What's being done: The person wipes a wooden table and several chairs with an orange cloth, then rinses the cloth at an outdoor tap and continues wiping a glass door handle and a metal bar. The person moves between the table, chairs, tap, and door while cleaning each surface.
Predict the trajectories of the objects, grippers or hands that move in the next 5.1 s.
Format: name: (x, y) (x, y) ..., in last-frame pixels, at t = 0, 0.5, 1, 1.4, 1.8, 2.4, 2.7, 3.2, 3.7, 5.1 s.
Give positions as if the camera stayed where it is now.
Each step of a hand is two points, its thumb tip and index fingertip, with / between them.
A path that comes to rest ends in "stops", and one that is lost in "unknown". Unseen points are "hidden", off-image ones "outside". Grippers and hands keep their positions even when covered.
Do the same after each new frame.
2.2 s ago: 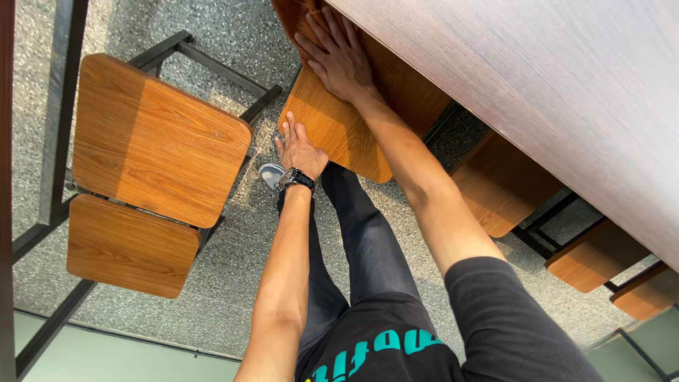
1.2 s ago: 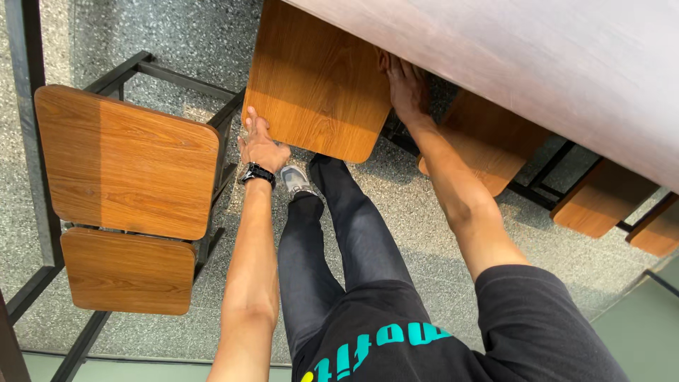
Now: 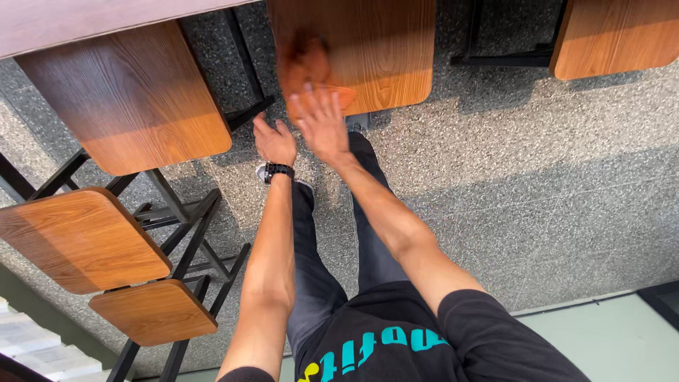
orange cloth: (311, 76) (365, 47) (522, 99) (407, 145) (484, 143) outside outside outside outside outside
left hand: (274, 120)/(257, 113) (279, 100)/(270, 103) (266, 133)/(253, 132) (334, 118)/(316, 109) (479, 101)/(463, 111) outside outside outside outside outside
right hand: (307, 115)/(304, 88) (334, 87)/(335, 60) (497, 90)/(514, 67) (437, 126)/(434, 111) (539, 162)/(531, 120) outside outside outside outside outside

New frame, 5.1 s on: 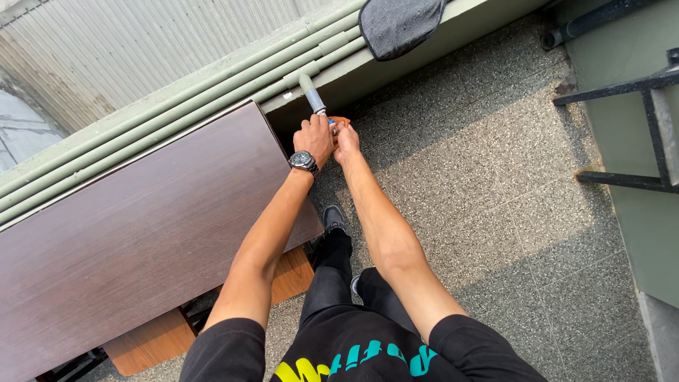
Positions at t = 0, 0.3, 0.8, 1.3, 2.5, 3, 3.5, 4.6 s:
orange cloth: (339, 123) (340, 110) (339, 131) (338, 135) (341, 137) (337, 126) (334, 114) (426, 146)
left hand: (331, 124)/(323, 121) (332, 121)/(321, 121) (329, 131)/(341, 136) (328, 131)/(326, 128) (318, 125)/(327, 139) (326, 110)/(328, 126) (329, 123)/(316, 119) (409, 86)/(406, 95)
right hand: (338, 115)/(332, 112) (339, 114)/(335, 112) (343, 117)/(338, 116) (356, 126)/(352, 124) (337, 119)/(331, 123) (331, 115)/(323, 115) (336, 110)/(333, 113) (453, 169)/(448, 178)

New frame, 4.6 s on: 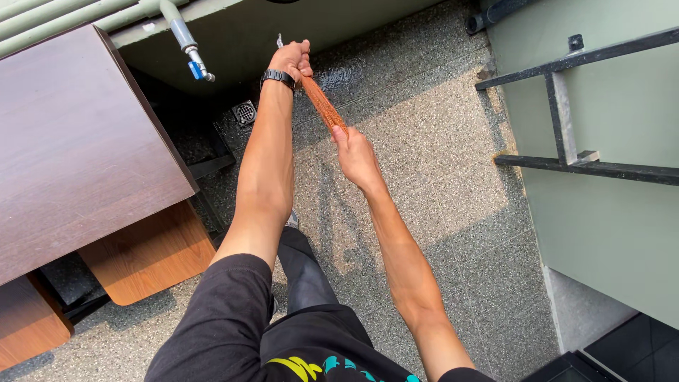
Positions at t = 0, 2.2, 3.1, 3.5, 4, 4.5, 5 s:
orange cloth: (321, 103) (298, 67) (355, 281) (439, 377) outside (440, 300) (297, 197)
right hand: (339, 124)/(339, 136) (301, 81)/(311, 74) (390, 305)/(391, 280) (456, 372)/(449, 357) outside (453, 305)/(455, 295) (369, 198)/(368, 198)

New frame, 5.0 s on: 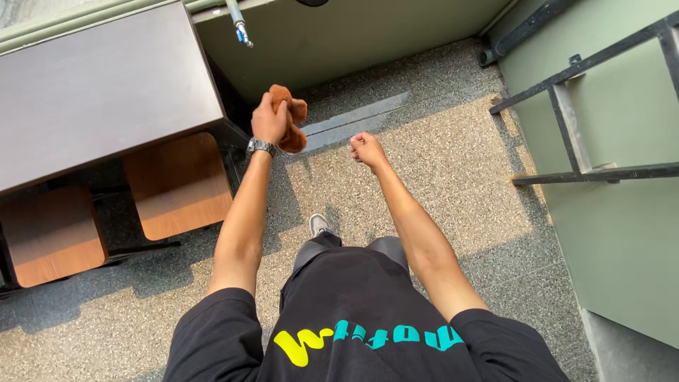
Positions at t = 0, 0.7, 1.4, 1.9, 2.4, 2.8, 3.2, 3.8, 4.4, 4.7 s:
orange cloth: (289, 119) (252, 110) (250, 101) (324, 189) (516, 342) outside outside outside outside outside
dark gray cloth: (312, 2) outside (354, 46) (453, 190) outside outside outside outside outside outside
left hand: (282, 106)/(274, 104) (227, 95)/(226, 90) (232, 95)/(232, 94) (366, 184)/(365, 181) (556, 343)/(538, 331) outside outside outside outside outside
right hand: (351, 139)/(350, 141) outside (382, 51)/(385, 53) (483, 194)/(482, 193) outside outside outside outside outside outside

